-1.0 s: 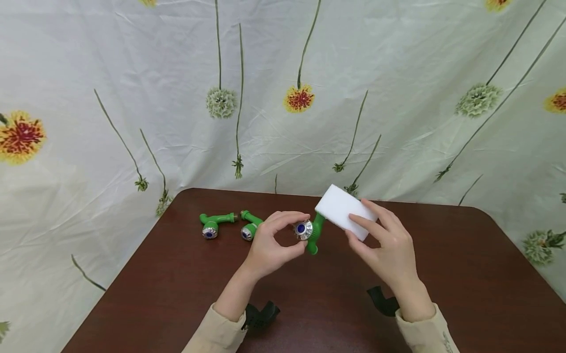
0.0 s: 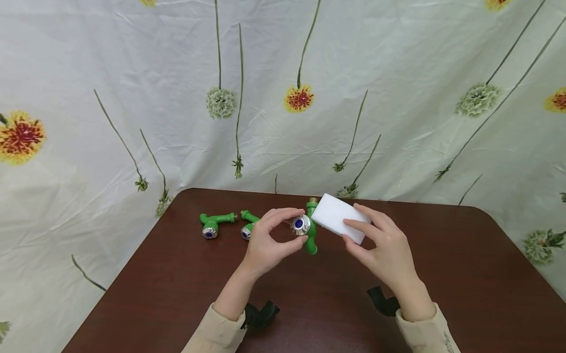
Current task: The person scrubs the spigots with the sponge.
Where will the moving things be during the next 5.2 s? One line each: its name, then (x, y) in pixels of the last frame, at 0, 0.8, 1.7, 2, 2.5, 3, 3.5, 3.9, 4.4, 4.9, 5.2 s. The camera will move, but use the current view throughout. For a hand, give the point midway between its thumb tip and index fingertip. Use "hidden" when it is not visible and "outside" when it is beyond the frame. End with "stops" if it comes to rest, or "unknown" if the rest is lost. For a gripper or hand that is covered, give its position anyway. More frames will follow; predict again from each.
white rectangular sponge: (340, 218) (337, 218) (338, 218) (328, 224) (327, 226) (336, 218) (337, 220) (336, 223) (336, 223) (344, 217) (336, 221)
right hand: (335, 228) (336, 231) (332, 231) (326, 234) (324, 237) (331, 232) (335, 231) (336, 233) (335, 234) (339, 229) (332, 233)

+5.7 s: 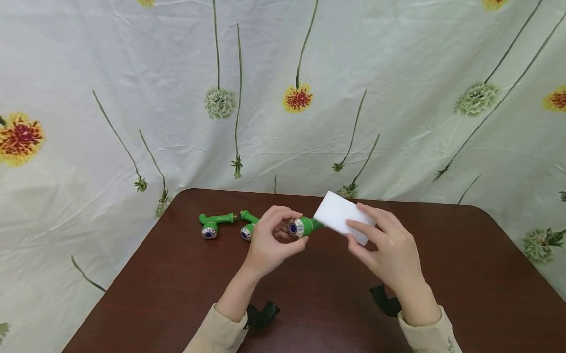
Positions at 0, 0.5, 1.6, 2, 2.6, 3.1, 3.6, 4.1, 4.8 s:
green spigot with chrome knob: (305, 227) (302, 224) (311, 223) (311, 223) (308, 219) (306, 217) (303, 216) (299, 208) (299, 207)
left hand: (293, 228) (289, 225) (285, 219) (283, 219) (280, 215) (278, 214) (273, 212) (270, 211) (274, 219)

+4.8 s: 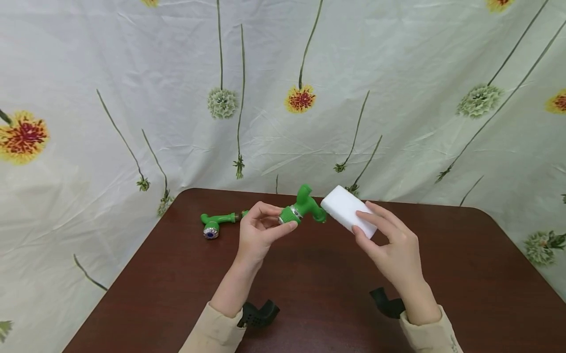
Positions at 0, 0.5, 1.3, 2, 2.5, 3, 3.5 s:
green spigot with chrome knob: (302, 208) (303, 209) (291, 201) (286, 210) (287, 220) (287, 228) (284, 232)
white rectangular sponge: (348, 212) (344, 213) (341, 217) (343, 215) (343, 219) (342, 226) (341, 233)
left hand: (276, 220) (277, 221) (266, 211) (261, 208) (264, 215) (265, 222) (263, 226)
right hand: (345, 223) (342, 223) (336, 229) (339, 227) (337, 228) (336, 233) (334, 238)

